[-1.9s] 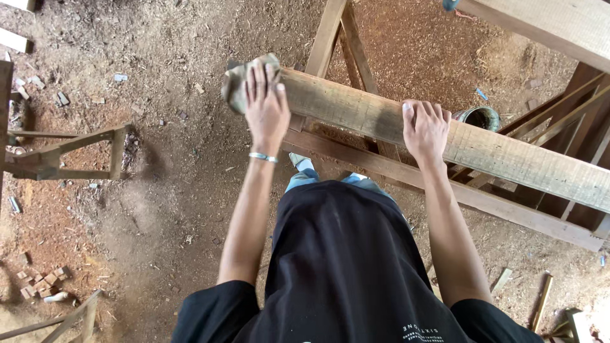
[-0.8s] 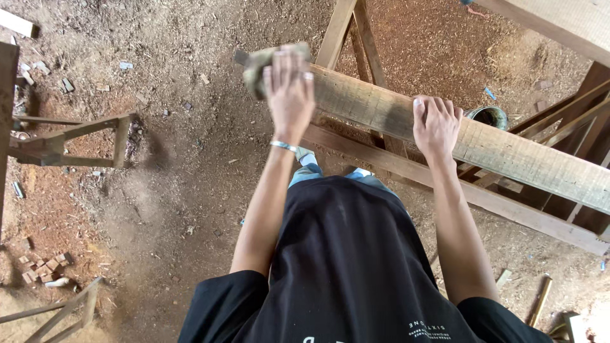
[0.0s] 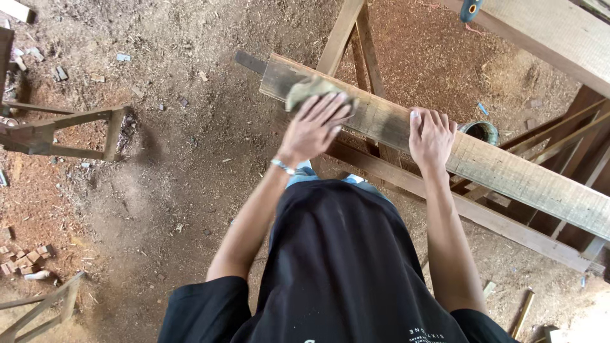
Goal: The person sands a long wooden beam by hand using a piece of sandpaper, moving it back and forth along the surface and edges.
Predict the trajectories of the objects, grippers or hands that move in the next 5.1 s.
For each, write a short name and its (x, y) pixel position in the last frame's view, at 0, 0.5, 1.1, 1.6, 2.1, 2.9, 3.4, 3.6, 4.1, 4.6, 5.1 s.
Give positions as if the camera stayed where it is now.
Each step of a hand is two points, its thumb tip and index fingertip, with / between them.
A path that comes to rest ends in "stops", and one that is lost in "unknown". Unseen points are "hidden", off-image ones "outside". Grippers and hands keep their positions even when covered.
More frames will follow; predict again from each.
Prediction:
folded piece of sandpaper: (318, 97) (309, 85) (311, 95) (309, 86) (296, 75) (297, 97) (301, 90) (264, 78) (270, 85) (289, 84) (295, 91)
left hand: (340, 121)/(347, 98) (333, 110)/(338, 86) (331, 119)/(337, 96) (336, 107)/(337, 83) (330, 91)/(331, 66) (317, 121)/(325, 101) (325, 116)/(331, 92) (288, 91)/(288, 68) (293, 102)/(295, 79) (307, 109)/(314, 89) (320, 115)/(323, 92)

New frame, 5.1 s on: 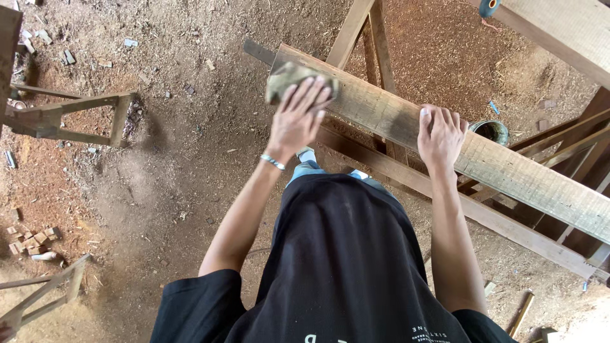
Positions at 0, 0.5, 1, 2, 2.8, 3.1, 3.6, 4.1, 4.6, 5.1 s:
folded piece of sandpaper: (299, 85) (313, 80) (306, 65) (297, 74) (351, 86) (378, 109) (431, 104) (363, 77) (402, 103) (403, 99)
left hand: (323, 110)/(327, 86) (338, 105)/(341, 80) (336, 82)/(335, 57) (317, 98)/(325, 74) (378, 106)/(379, 79) (392, 139)/(401, 115) (447, 132)/(458, 108) (386, 91)/(386, 66) (421, 129)/(431, 107) (430, 121)/(432, 96)
right hand: (427, 108)/(426, 109) (428, 107)/(427, 107) (421, 105)/(420, 108) (423, 108)/(422, 111) (428, 110)/(427, 111) (461, 122)/(465, 106) (458, 156)/(502, 118) (456, 159)/(505, 126) (452, 163)/(501, 129) (452, 161)/(498, 126)

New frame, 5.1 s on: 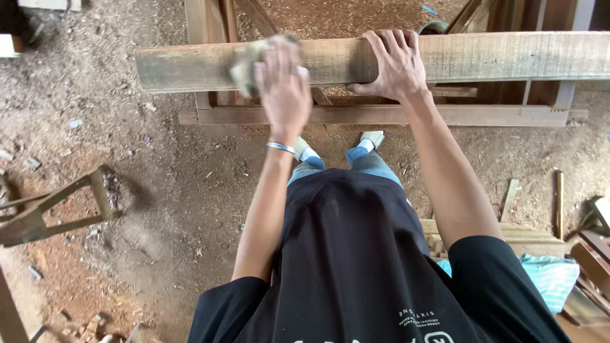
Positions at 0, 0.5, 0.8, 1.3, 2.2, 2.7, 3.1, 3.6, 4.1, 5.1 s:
folded piece of sandpaper: (264, 64) (267, 60) (273, 78) (307, 80) (313, 62) (320, 67) (395, 64) (430, 58) (423, 40) (358, 47)
left hand: (302, 69)/(290, 44) (307, 60)/(292, 36) (302, 88)/(298, 62) (338, 95)/(338, 71) (353, 64)/(343, 38) (350, 67)/(337, 42) (422, 84)/(425, 59) (455, 78)/(460, 50) (459, 53)/(462, 23) (388, 51)/(383, 24)
right hand: (352, 91)/(369, 31) (351, 86)/(369, 26) (352, 86)/(373, 25) (357, 89)/(375, 27) (486, 38)/(500, 24) (496, 34)/(506, 20) (500, 31)/(514, 14) (500, 32)/(512, 16) (502, 32)/(513, 16) (498, 30)/(510, 17)

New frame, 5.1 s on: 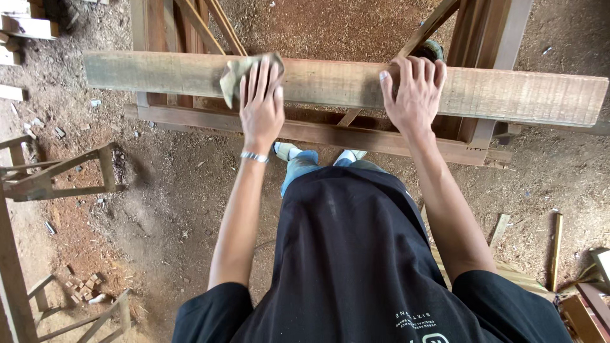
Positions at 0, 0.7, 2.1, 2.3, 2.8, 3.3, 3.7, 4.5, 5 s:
folded piece of sandpaper: (251, 78) (255, 78) (200, 113) (142, 97) (130, 101) (185, 111) (151, 88) (161, 92) (85, 96)
left hand: (282, 84)/(277, 58) (290, 85)/(286, 61) (226, 129)/(224, 106) (172, 94)/(159, 72) (162, 103)/(153, 83) (217, 129)/(215, 108) (183, 84)/(171, 63) (199, 94)/(188, 73) (112, 84)/(95, 66)
right hand: (385, 73)/(399, 61) (386, 74)/(397, 63) (283, 71)/(287, 63) (271, 72)/(278, 68) (282, 71)/(293, 69) (284, 73)/(294, 70) (281, 75)/(289, 68) (292, 77)/(301, 70) (303, 66)/(318, 70)

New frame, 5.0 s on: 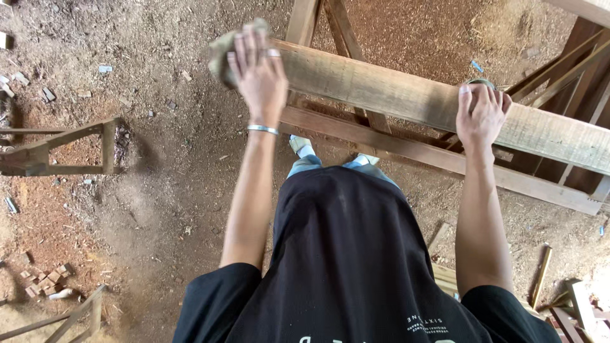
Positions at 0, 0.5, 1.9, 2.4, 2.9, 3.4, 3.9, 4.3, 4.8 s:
folded piece of sandpaper: (238, 53) (224, 63) (371, 72) (435, 94) (439, 98) (455, 106) (453, 107) (467, 116) (494, 130)
left hand: (272, 50)/(261, 26) (254, 71)/(253, 46) (400, 91)/(403, 65) (456, 128)/(464, 93) (411, 113)/(428, 94) (417, 105)/(424, 99) (418, 98)/(430, 76) (416, 88)/(432, 64) (426, 81)/(436, 62)
right hand: (467, 86)/(468, 92) (463, 88)/(465, 93) (485, 89)/(470, 88) (493, 80)/(485, 71) (457, 121)/(459, 103) (432, 102)/(463, 86) (432, 100)/(460, 83) (444, 116)/(468, 94) (467, 129)/(488, 109)

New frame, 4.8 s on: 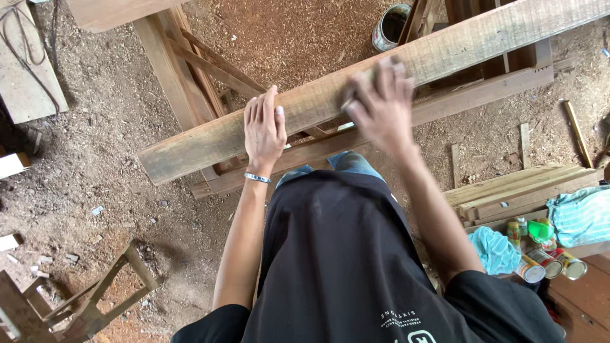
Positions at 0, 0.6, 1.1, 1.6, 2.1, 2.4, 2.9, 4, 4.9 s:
folded piece of sandpaper: (375, 89) (395, 82) (373, 88) (394, 70) (403, 80) (400, 81) (377, 93) (387, 85) (389, 93)
left hand: (279, 106)/(273, 86) (289, 104)/(283, 87) (324, 119)/(291, 94) (330, 132)/(311, 96) (272, 156)/(263, 132) (219, 172)/(204, 152) (223, 163)/(205, 143) (362, 125)/(326, 85) (343, 137)/(324, 89)
right hand: (351, 106)/(356, 75) (372, 104)/(383, 66) (347, 116)/(356, 73) (366, 84)/(389, 44) (376, 106)/(395, 61) (372, 102)/(396, 58) (351, 99)/(384, 67) (360, 112)/(363, 71) (362, 116)/(384, 72)

